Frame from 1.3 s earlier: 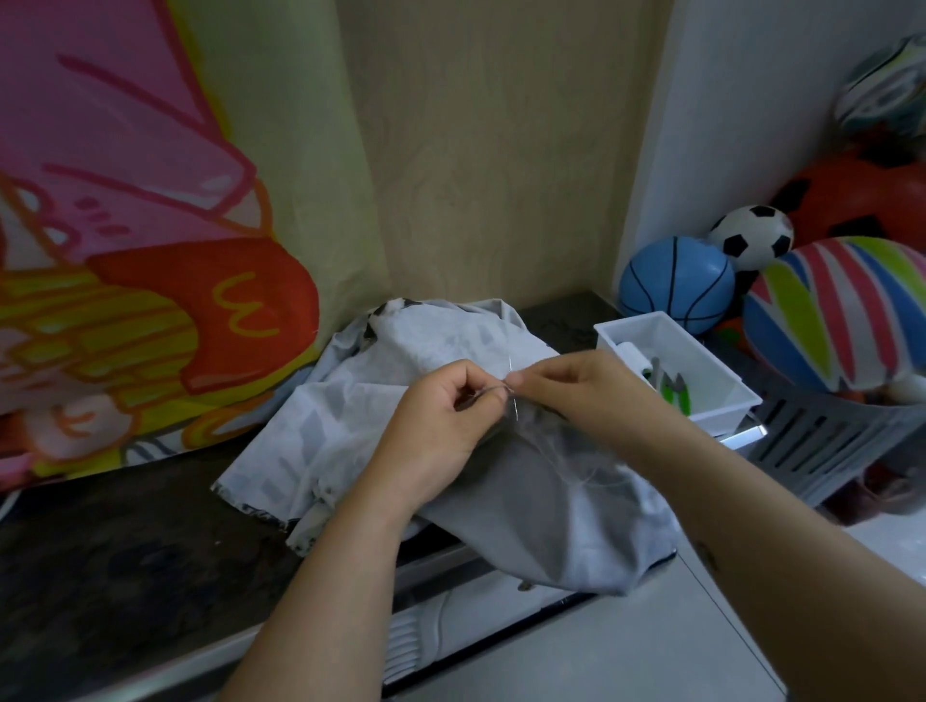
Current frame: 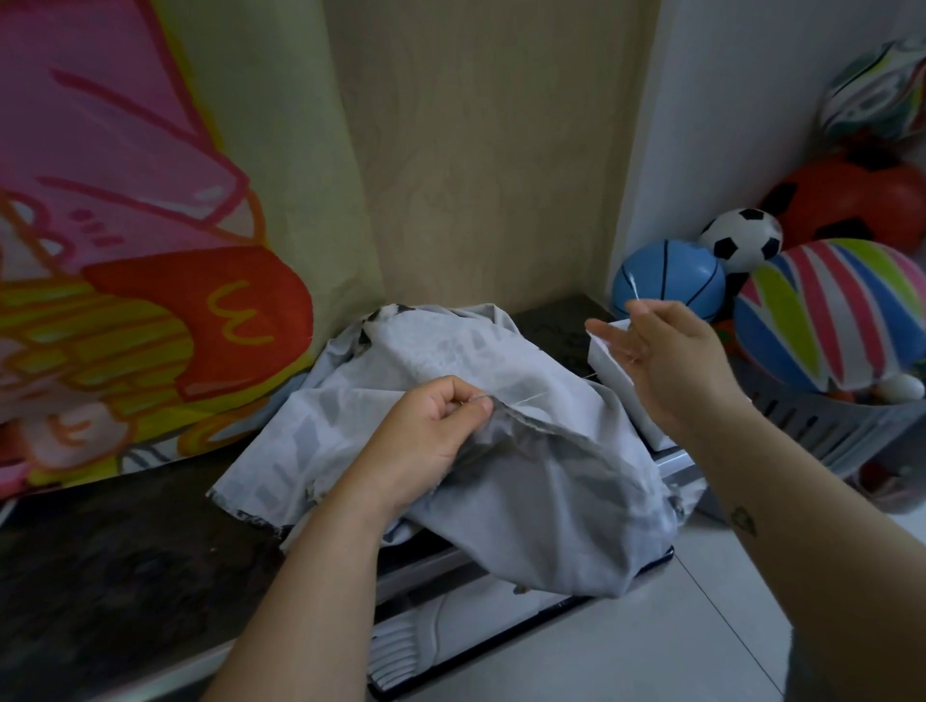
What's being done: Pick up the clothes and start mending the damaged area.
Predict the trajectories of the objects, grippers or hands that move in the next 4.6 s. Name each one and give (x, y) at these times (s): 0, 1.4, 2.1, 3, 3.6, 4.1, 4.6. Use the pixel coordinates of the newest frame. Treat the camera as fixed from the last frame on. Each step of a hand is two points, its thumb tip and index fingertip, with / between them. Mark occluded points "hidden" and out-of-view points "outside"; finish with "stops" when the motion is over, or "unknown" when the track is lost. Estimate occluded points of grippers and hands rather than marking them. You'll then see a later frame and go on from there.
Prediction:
sewing needle with white thread: (634, 290) (522, 416) (514, 417) (511, 415) (487, 374) (667, 245) (520, 382)
left hand: (491, 396)/(496, 416) (497, 420)/(502, 425) (497, 419)/(503, 429) (495, 421)/(502, 429) (486, 386)/(500, 395) (482, 393)/(490, 411) (496, 398)/(501, 418)
right hand: (630, 303)/(619, 308) (533, 418)/(516, 421) (531, 413)/(505, 421) (532, 411)/(502, 419) (488, 393)/(487, 392) (633, 259)/(637, 263) (499, 404)/(509, 413)

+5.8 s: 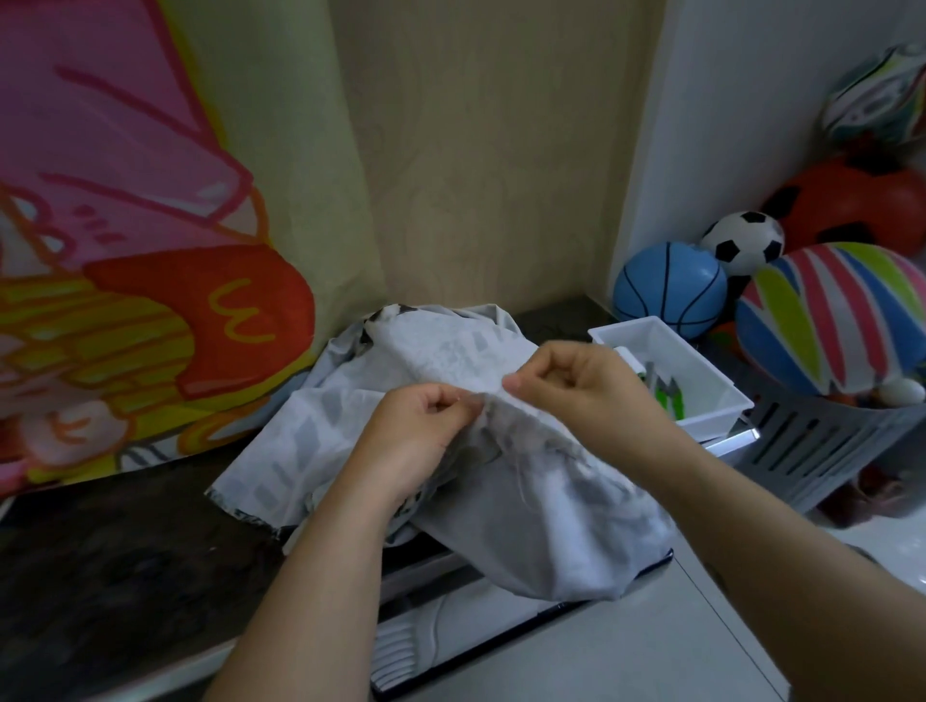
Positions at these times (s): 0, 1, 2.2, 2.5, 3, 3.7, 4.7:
sewing needle with white thread: (518, 376) (548, 406) (509, 428) (510, 423) (494, 406) (513, 371) (621, 313)
left hand: (484, 390)/(491, 408) (497, 416)/(501, 427) (493, 407)/(494, 421) (503, 407)/(508, 417) (469, 377)/(481, 386) (497, 396)/(504, 408) (490, 414)/(490, 433)
right hand: (502, 374)/(520, 398) (530, 416)/(544, 416) (523, 438)/(508, 470) (515, 431)/(516, 466) (497, 409)/(496, 412) (498, 392)/(488, 406) (613, 307)/(604, 302)

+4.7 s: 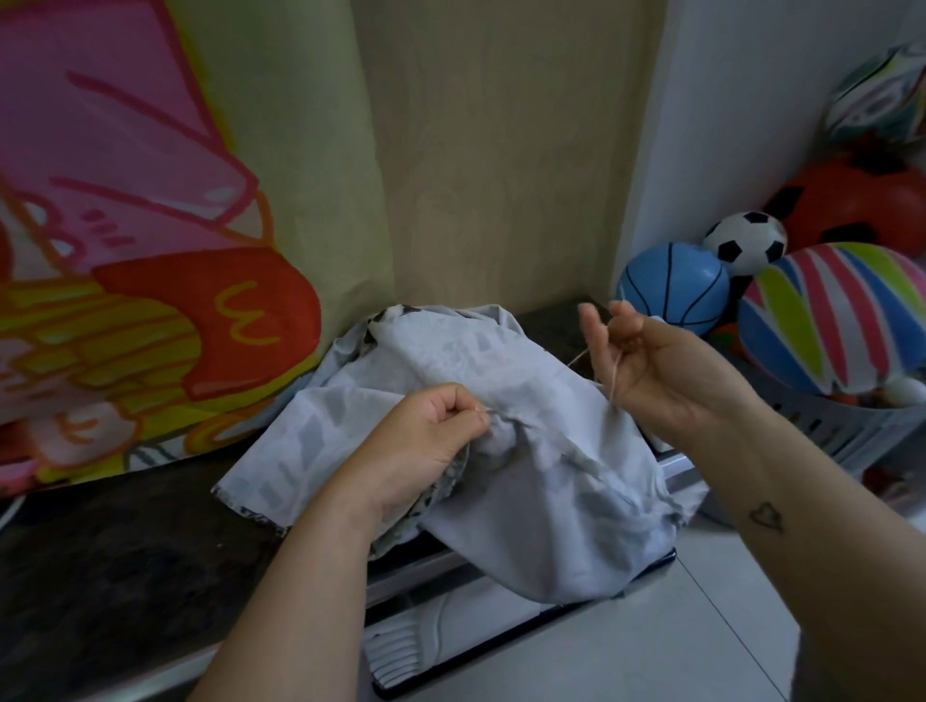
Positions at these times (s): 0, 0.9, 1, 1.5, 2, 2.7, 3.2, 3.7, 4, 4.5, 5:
sewing needle with white thread: (622, 313) (540, 436) (541, 423) (528, 424) (526, 425) (491, 392) (640, 264) (693, 249) (534, 371) (539, 345) (560, 351)
left hand: (492, 413)/(492, 432) (508, 431)/(514, 434) (508, 431)/(515, 436) (502, 430)/(506, 440) (502, 430)/(509, 441) (492, 395)/(503, 404) (485, 402)/(495, 416) (462, 405)/(472, 415) (474, 398)/(481, 413) (471, 403)/(481, 416) (461, 393)/(468, 411)
right hand: (614, 307)/(606, 302) (547, 448)/(552, 447) (548, 417)/(545, 423) (551, 421)/(522, 426) (544, 425)/(518, 430) (491, 397)/(477, 386) (632, 272)/(629, 267) (694, 254)/(681, 242) (509, 407)/(513, 401) (533, 329)/(533, 355) (511, 393)/(513, 416)

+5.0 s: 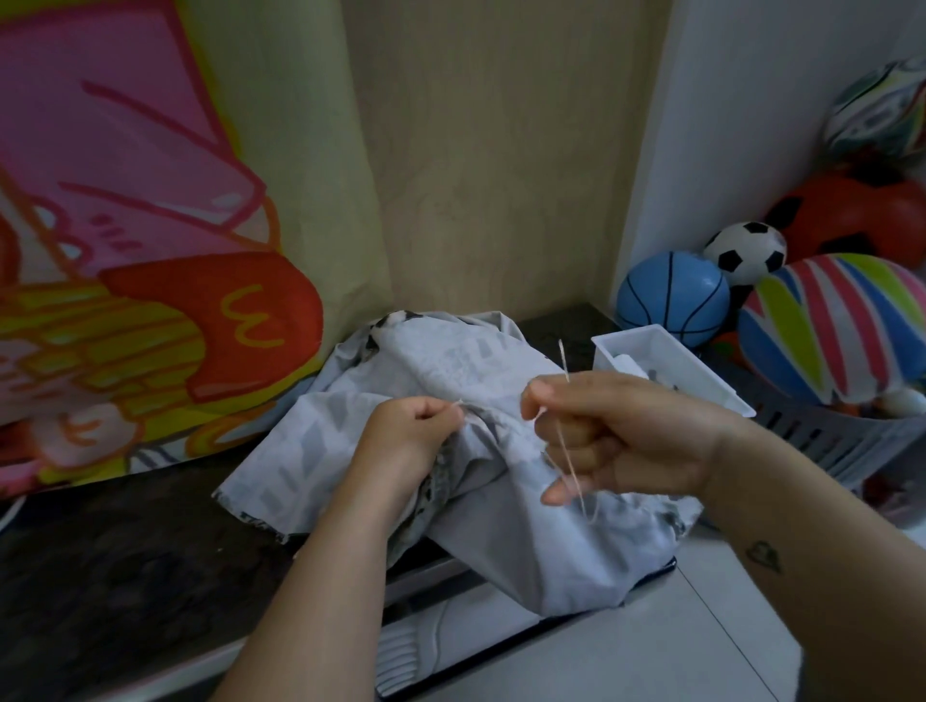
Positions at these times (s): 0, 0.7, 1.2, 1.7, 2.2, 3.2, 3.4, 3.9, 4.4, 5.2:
light gray patterned garment: (476, 462) (489, 451) (492, 452) (494, 452) (491, 469) (496, 471) (501, 472) (488, 466) (488, 466) (496, 460)
sewing needle with white thread: (563, 360) (574, 320) (566, 343) (577, 339) (524, 418) (522, 425) (518, 423) hidden hidden (527, 397)
left hand: (463, 400)/(470, 418) (489, 401)/(506, 404) (460, 393)/(483, 384) (492, 391)/(500, 402) (492, 412)/(504, 432) (505, 409)/(509, 428) (519, 415)/(521, 430) (491, 402)/(498, 418) (486, 399)/(494, 414) (516, 413)/(523, 413)
right hand: (514, 402)/(516, 425) (539, 366)/(544, 380) (535, 382)/(550, 386) (547, 381)/(559, 387) (549, 434)/(526, 455) (535, 452)/(531, 462) (526, 437)/(526, 455) (499, 458)/(497, 435) (499, 454)/(499, 439) (529, 381)/(543, 425)

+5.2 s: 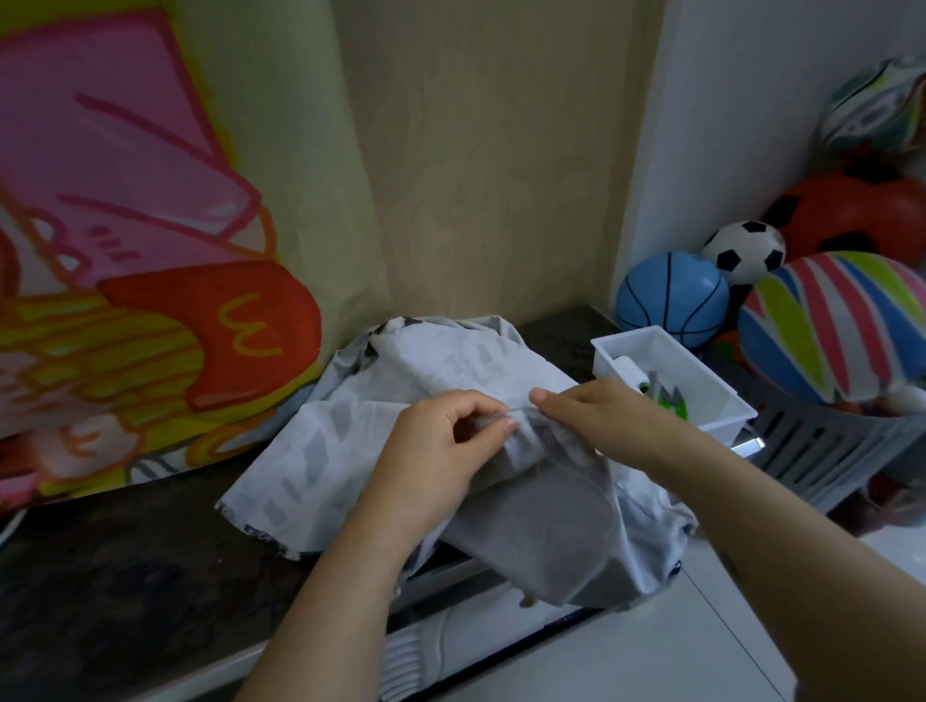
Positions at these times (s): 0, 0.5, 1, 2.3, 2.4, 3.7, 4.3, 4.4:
sewing needle with white thread: (527, 401) (530, 389) (561, 382) (543, 432) (543, 391) (518, 423) (529, 423) (532, 423)
left hand: (515, 417)/(522, 418) (519, 416)/(526, 415) (501, 415)/(508, 418) (509, 441)/(512, 452) (511, 440)/(512, 454) (505, 430)/(510, 443) (502, 424)/(509, 439) (501, 424)/(509, 439)
right hand: (528, 385)/(543, 429) (525, 373)/(514, 398) (556, 374)/(553, 394) (547, 435)/(548, 437) (551, 402)/(547, 405) (542, 421)/(516, 429) (549, 421)/(534, 425) (550, 421)/(535, 424)

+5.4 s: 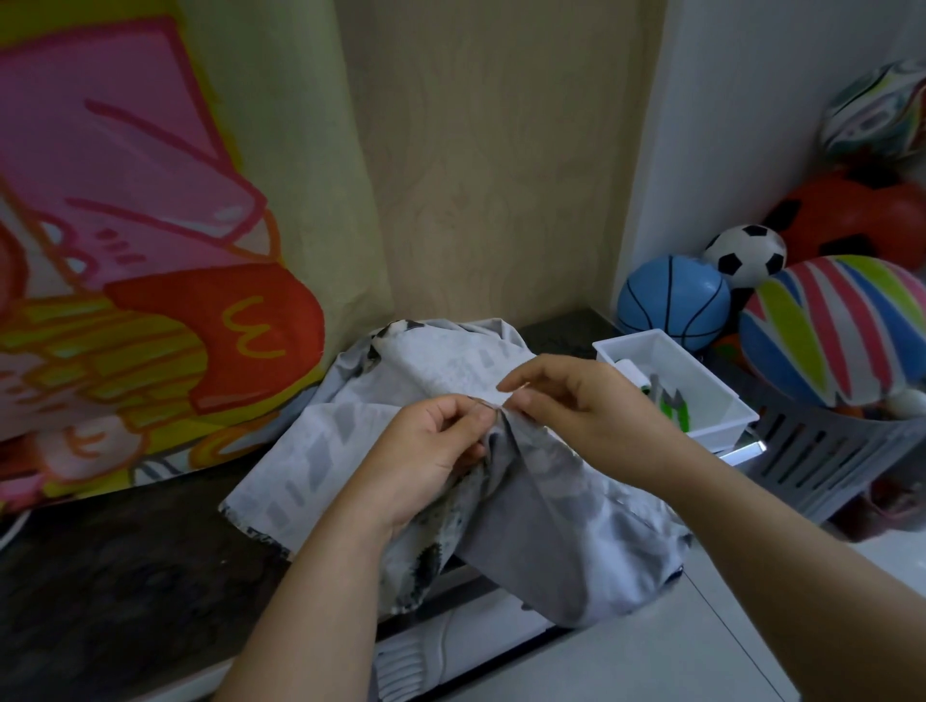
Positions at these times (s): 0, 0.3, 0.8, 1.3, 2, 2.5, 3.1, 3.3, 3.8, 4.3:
sewing needle with white thread: (502, 405) (488, 396) (584, 299) (527, 386) (589, 316) (535, 391) (561, 347) (518, 432) (513, 449) (515, 449)
left hand: (492, 407)/(507, 422) (500, 407)/(509, 429) (474, 412)/(481, 439) (491, 412)/(500, 439) (468, 415)/(475, 442) (496, 420)/(500, 430) (500, 424)/(501, 445) (497, 423)/(501, 444) (495, 420)/(497, 440) (496, 418)/(498, 432)
right hand: (510, 395)/(495, 390) (494, 411)/(489, 412) (575, 306)/(602, 310) (486, 428)/(501, 434) (544, 344)/(541, 353) (504, 433)/(518, 431) (551, 365)/(544, 389) (525, 416)/(528, 468) (533, 451)/(534, 494) (517, 449)/(529, 498)

